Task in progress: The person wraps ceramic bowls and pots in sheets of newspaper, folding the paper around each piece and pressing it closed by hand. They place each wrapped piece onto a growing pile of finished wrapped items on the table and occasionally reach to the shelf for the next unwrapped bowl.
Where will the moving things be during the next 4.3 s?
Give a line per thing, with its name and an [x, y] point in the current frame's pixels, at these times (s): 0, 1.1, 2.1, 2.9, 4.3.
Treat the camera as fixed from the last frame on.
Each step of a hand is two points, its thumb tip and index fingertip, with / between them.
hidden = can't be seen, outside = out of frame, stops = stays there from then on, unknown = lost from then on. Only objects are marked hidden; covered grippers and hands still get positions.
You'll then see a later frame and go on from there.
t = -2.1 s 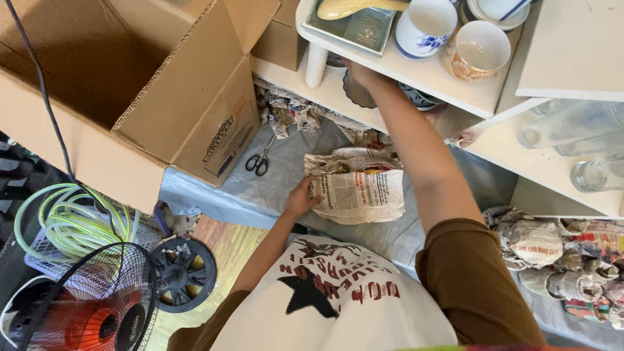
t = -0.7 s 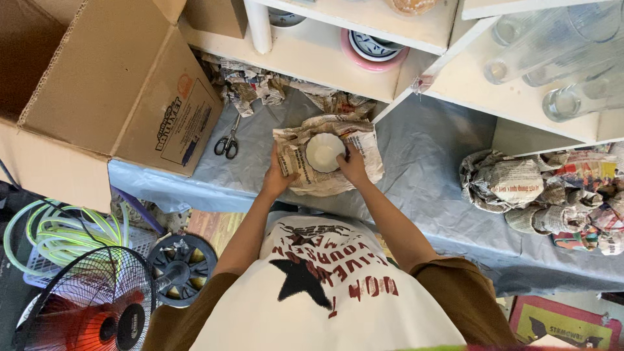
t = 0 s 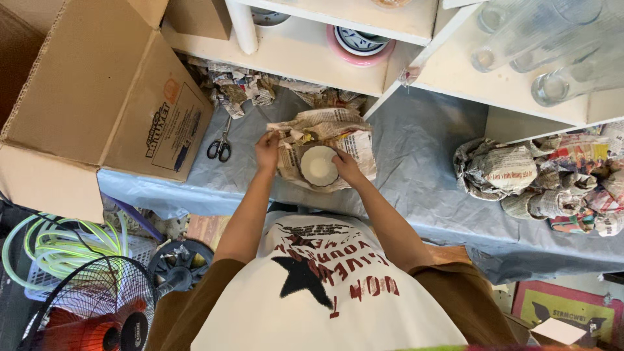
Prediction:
crumpled newspaper sheet: [324, 151] [336, 148] [336, 145] [334, 133] [334, 143]
left hand: [277, 126]/[281, 130] [314, 168]/[319, 153] [327, 172]/[323, 167] [330, 164]/[326, 146] [312, 127]/[318, 132]
right hand: [330, 153]/[326, 144] [332, 151]/[331, 137] [352, 163]/[352, 158] [336, 178]/[330, 166] [324, 183]/[326, 167]

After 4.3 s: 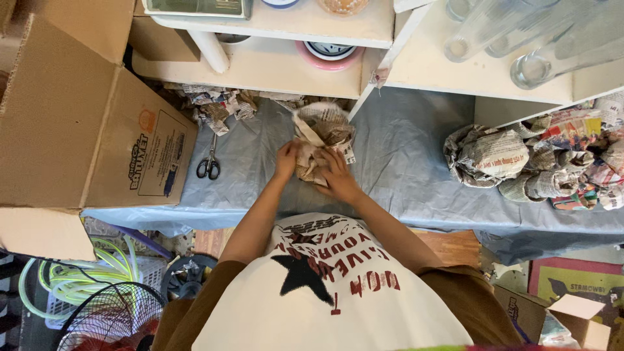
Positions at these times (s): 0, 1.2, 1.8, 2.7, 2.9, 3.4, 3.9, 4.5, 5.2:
crumpled newspaper sheet: [322, 146] [319, 148] [318, 155] [318, 154] [319, 157] [317, 159] [315, 160] [315, 165] [315, 166]
left hand: [297, 133]/[304, 137] [316, 178]/[312, 154] [316, 171]/[302, 150] [324, 176]/[317, 157] [325, 171]/[316, 162] [318, 164]/[313, 151] [322, 134]/[323, 125] [319, 153]/[323, 147] [319, 150]/[319, 146]
right hand: [316, 187]/[317, 171] [309, 192]/[311, 164] [321, 165]/[311, 160] [330, 142]/[333, 140] [330, 156]/[332, 151] [327, 187]/[319, 165] [324, 178]/[317, 174] [322, 179]/[316, 176] [318, 183]/[307, 174]

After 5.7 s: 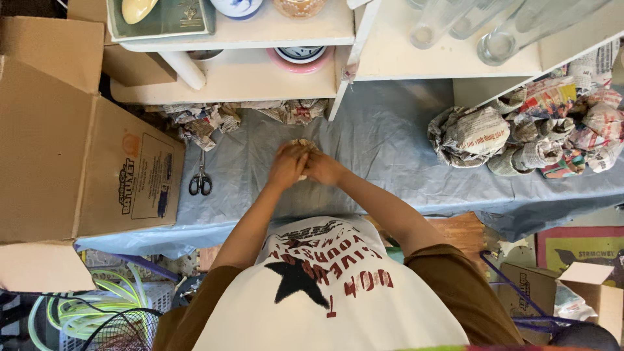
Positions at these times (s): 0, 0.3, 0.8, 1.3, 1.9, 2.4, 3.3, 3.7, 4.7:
crumpled newspaper sheet: [303, 159] [301, 155] [347, 193] [415, 211] [500, 196] [501, 206] [527, 184] [536, 184] [565, 177]
small red and green newspaper-wrapped bundle: [565, 166] [565, 166] [565, 166] [565, 166] [565, 166] [569, 169] [551, 189] [549, 185] [568, 170]
left hand: [308, 152]/[307, 143] [283, 151]/[279, 138] [353, 170]/[350, 170] [427, 192]/[420, 187] [493, 189]/[500, 205] [507, 206]/[507, 213] [542, 189]/[525, 177] [545, 186]/[546, 185] [425, 173]/[423, 173]
right hand: [301, 176]/[296, 169] [302, 156]/[300, 154] [356, 171]/[351, 175] [439, 191]/[436, 192] [511, 208]/[515, 206] [565, 167]/[609, 163] [551, 190]/[586, 175] [553, 183]/[584, 169] [584, 167]/[591, 156]

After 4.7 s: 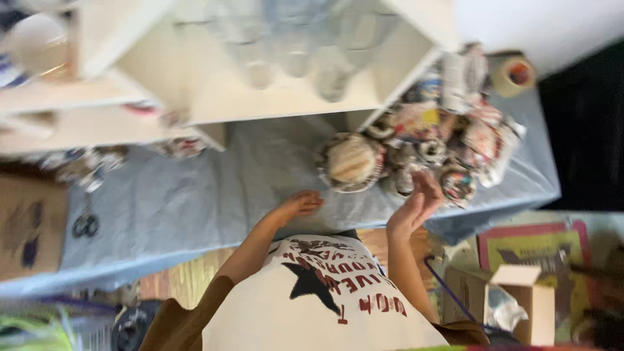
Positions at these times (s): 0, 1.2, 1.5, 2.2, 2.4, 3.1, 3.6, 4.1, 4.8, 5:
newspaper sheet with red masthead: hidden [145, 142] [135, 148] [181, 191] [187, 202] [200, 211] [194, 201] [197, 200] stops
left hand: [315, 196]/[320, 194] [129, 174]/[141, 167] [122, 160]/[131, 154] [177, 198]/[184, 190] [177, 196]/[185, 195] [184, 225]/[173, 203] [131, 183]/[143, 179] [172, 197]/[154, 179] [183, 206]/[168, 182] [181, 206]/[167, 182]
right hand: [420, 193]/[427, 182] [141, 120]/[150, 118] [147, 144]/[150, 141] [190, 222]/[196, 210] [213, 209]/[222, 210] [234, 196]/[242, 205] [253, 178]/[266, 168] [199, 211]/[204, 179] [219, 175]/[215, 167] [172, 135]/[172, 113]

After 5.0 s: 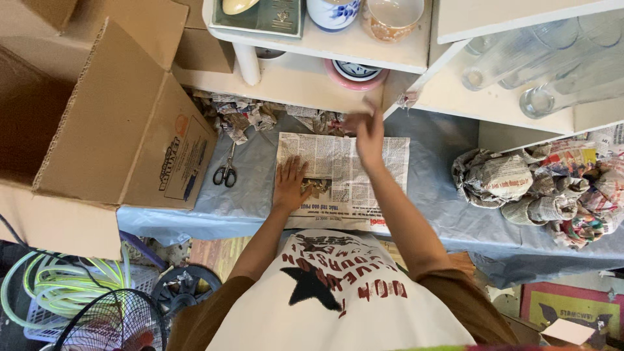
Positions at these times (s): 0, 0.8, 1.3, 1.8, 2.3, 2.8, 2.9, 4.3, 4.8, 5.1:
small cream ceramic bowl: hidden [335, 60] [293, 64] [289, 66] [291, 65] [347, 72] [346, 87] [338, 181] [335, 178] [338, 176]
blue floral bowl stacked on a saucer: hidden [337, 70] [296, 80] stops
left hand: [313, 185]/[307, 159] [313, 182]/[306, 157] [312, 183]/[306, 157] [312, 183]/[306, 158] [312, 182]/[306, 158] [312, 182]/[306, 158] [311, 183]/[306, 159] [303, 188]/[307, 186] [286, 196]/[285, 192] [287, 196]/[287, 192]
right hand: [359, 118]/[366, 98] [352, 59]/[343, 57] [313, 82]/[310, 74] [312, 85]/[305, 72] [309, 87]/[306, 75] [355, 94]/[358, 83] [356, 119]/[359, 109] [371, 201]/[369, 194] [323, 195]/[328, 176] [328, 196]/[329, 179]

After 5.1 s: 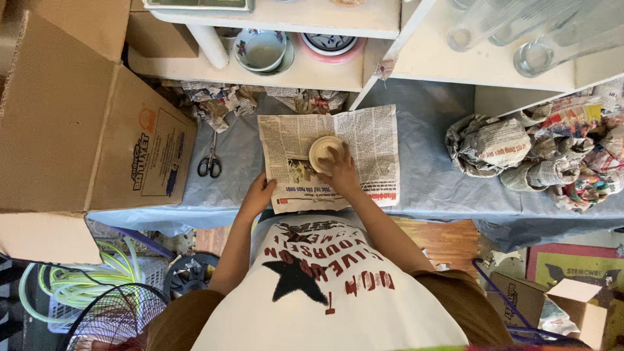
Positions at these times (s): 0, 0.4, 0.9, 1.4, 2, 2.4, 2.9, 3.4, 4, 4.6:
newspaper sheet with red masthead: [331, 159] [339, 154] [340, 145] [331, 138] [345, 142] [341, 149] [325, 157] [330, 157] [327, 157] [350, 158]
left hand: [275, 179]/[275, 176] [301, 160]/[310, 158] [326, 184]/[326, 166] [329, 164]/[322, 149] [325, 160]/[331, 144] [330, 164]/[329, 155] [326, 159]/[313, 133] [333, 141]/[320, 133] [329, 145]/[320, 141] [342, 147]/[341, 132]
right hand: [318, 176]/[318, 158] [377, 172]/[409, 163] [348, 149]/[339, 145] [326, 169]/[327, 151] [323, 159]/[324, 143] [364, 136]/[377, 131] [332, 162]/[331, 159] [323, 159]/[351, 137] [323, 158]/[332, 136] [367, 137]/[371, 128]

